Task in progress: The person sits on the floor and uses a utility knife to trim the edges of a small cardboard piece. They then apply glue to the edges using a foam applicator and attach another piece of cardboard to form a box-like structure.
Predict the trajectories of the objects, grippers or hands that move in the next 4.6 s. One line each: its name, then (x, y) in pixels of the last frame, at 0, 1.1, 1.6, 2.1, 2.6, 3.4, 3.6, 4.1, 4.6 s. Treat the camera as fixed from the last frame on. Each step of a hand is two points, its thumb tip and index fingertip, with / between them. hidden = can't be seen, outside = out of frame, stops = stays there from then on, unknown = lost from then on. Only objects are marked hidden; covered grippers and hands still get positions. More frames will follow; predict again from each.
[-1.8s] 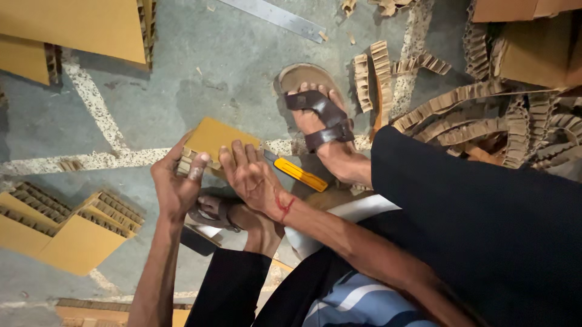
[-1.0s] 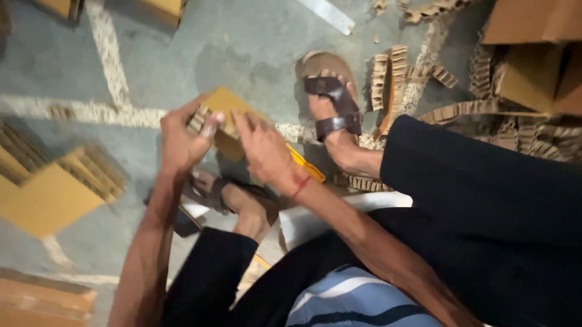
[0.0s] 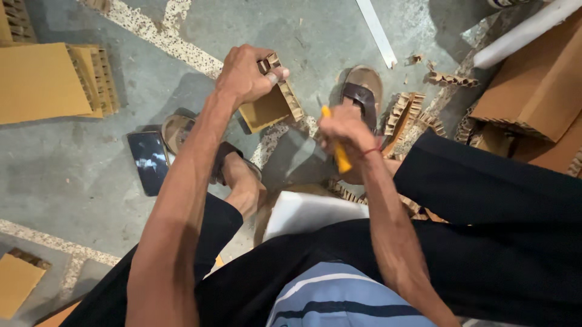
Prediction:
yellow utility knife: (334, 136) (304, 91) (304, 92) (305, 92) (330, 87) (308, 69) (307, 65) (305, 67) (292, 61)
left hand: (281, 72)/(273, 68) (285, 68)/(276, 50) (285, 68)/(276, 49) (285, 69)/(278, 49) (282, 74)/(266, 53) (275, 66)/(266, 49) (275, 67)/(265, 49) (276, 65)/(263, 47) (273, 67)/(260, 55)
right hand: (325, 122)/(327, 125) (288, 103)/(304, 95) (288, 102)/(304, 95) (287, 102)/(305, 96) (316, 96)/(316, 78) (306, 85)/(297, 82) (308, 81)/(298, 85) (305, 83)/(308, 91) (307, 99)/(304, 64)

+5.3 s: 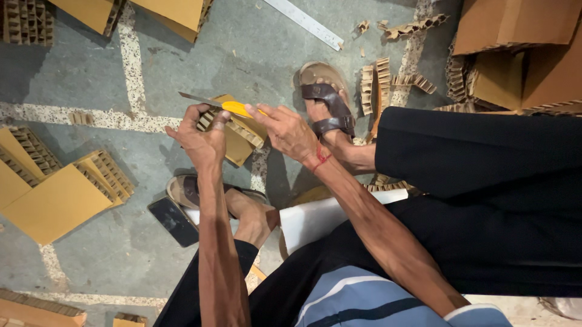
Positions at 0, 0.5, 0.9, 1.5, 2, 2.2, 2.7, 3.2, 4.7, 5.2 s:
yellow utility knife: (232, 107) (234, 107) (236, 108) (238, 110) (240, 111) (238, 109) (241, 110) (241, 109) (245, 105) (251, 108)
right hand: (271, 128)/(247, 106) (271, 128)/(248, 106) (272, 128)/(250, 107) (270, 129)/(251, 107) (272, 133)/(252, 109) (273, 132)/(252, 108) (275, 132)/(254, 108) (275, 130)/(255, 106) stops

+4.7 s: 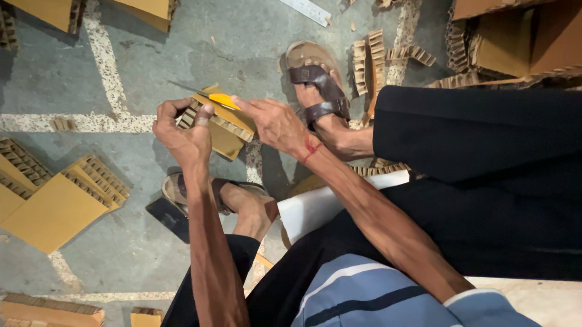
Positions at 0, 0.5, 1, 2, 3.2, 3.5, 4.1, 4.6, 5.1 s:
folded honeycomb cardboard piece: (222, 123) (223, 123) (224, 122) (224, 124) (197, 137) (177, 124) (169, 128) (170, 109) (170, 103)
small square cardboard piece: hidden hidden hidden hidden (189, 122) (208, 109) (198, 85) (200, 36) (200, 36)
yellow utility knife: (221, 100) (229, 102) (230, 97) (241, 100) (266, 44) stops
left hand: (208, 110)/(191, 105) (210, 109)/(191, 105) (211, 110)/(191, 106) (212, 112)/(193, 108) (182, 120)/(174, 105) (173, 132)/(156, 145) (174, 138)/(172, 132) (169, 127)/(156, 114) (174, 118)/(163, 109)
right hand: (258, 119)/(235, 97) (263, 119)/(240, 98) (263, 118)/(242, 95) (270, 122)/(251, 97) (234, 106)/(227, 83) (251, 85)/(251, 68) (241, 63)/(237, 45) outside outside

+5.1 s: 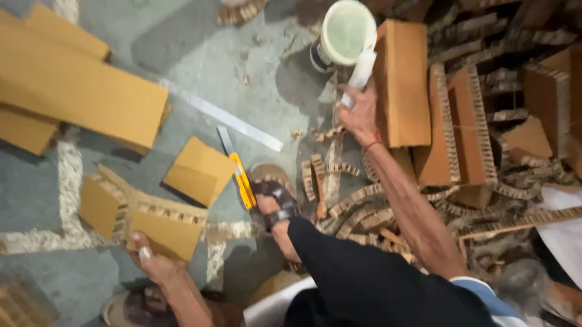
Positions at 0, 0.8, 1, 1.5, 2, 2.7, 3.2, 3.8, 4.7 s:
folded honeycomb cardboard piece: (138, 218) (130, 210) (123, 209) (133, 194) (141, 195) (181, 173) (186, 174) (189, 171) (182, 180)
white foam strip applicator: (358, 78) outside outside outside (380, 31) (334, 46) (326, 49) (327, 55) (363, 48)
left hand: (141, 234)/(127, 224) (129, 231)/(118, 217) (126, 231)/(110, 222) (139, 221)/(118, 209) (145, 221)/(123, 205) (179, 196)/(164, 179) (186, 197)/(164, 179) (190, 195)/(172, 179) (179, 202)/(160, 185)
right hand: (340, 109)/(342, 90) outside (362, 7)/(360, 1) (356, 19)/(367, 5) (369, 43)/(372, 43) (328, 54)/(335, 42) (332, 61)/(336, 58) (323, 70)/(341, 58) (365, 44)/(364, 52)

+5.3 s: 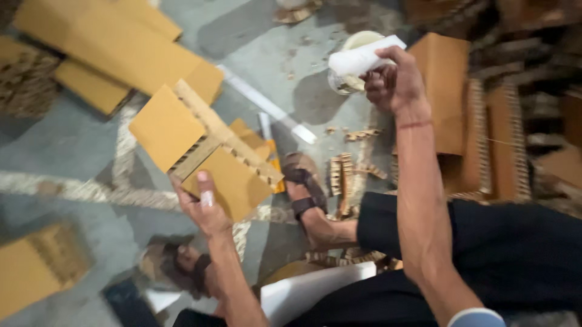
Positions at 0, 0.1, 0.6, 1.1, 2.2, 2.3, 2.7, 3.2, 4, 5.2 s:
folded honeycomb cardboard piece: (202, 151) (185, 154) (116, 194) (74, 207) (105, 200) (107, 201) (104, 201) (107, 202) (108, 196) (114, 197)
white foam strip applicator: (366, 56) (337, 77) (234, 145) (239, 201) (181, 166) (187, 167) (245, 192) (250, 190) (293, 178) (264, 182)
left hand: (202, 173)/(183, 157) (188, 182)/(163, 166) (129, 219)/(96, 208) (96, 238)/(64, 231) (123, 223)/(90, 217) (123, 224)/(91, 217) (119, 228)/(98, 219) (117, 229)/(96, 218) (115, 231)/(94, 215) (119, 232)/(105, 214)
right hand: (382, 54)/(371, 70) (354, 72)/(347, 90) (227, 162)/(229, 151) (223, 226)/(225, 199) (157, 180)/(149, 175) (173, 184)/(156, 186) (230, 217)/(229, 200) (225, 201)/(211, 195) (254, 200)/(238, 193) (232, 197)/(224, 180)

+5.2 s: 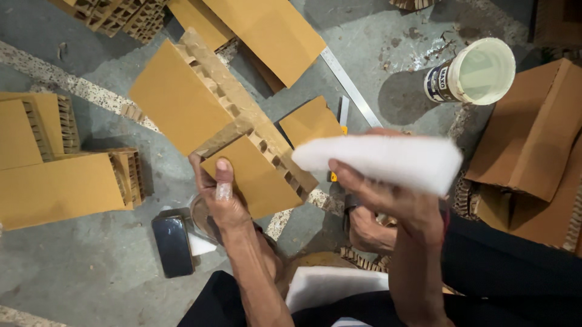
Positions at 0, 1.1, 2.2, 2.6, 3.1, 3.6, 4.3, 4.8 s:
folded honeycomb cardboard piece: (223, 127) (243, 127) (264, 133) (253, 152) (261, 152) (256, 150) (268, 158) (273, 164)
white foam strip applicator: (380, 161) (367, 162) (364, 119) (355, 173) (361, 125) (356, 135) (371, 123) (403, 153)
left hand: (220, 161)/(208, 140) (247, 162)/(225, 142) (262, 166)/(240, 141) (234, 161)/(224, 146) (247, 160)/(234, 145) (243, 160)/(233, 146) (252, 163)/(242, 146) (255, 171)/(247, 150)
right hand: (338, 165)/(341, 146) (332, 151)/(330, 133) (317, 116)/(323, 100) (324, 185)/(326, 171) (320, 126)/(312, 117) (326, 135)/(318, 126) (335, 132)/(325, 124) (348, 166)/(341, 152)

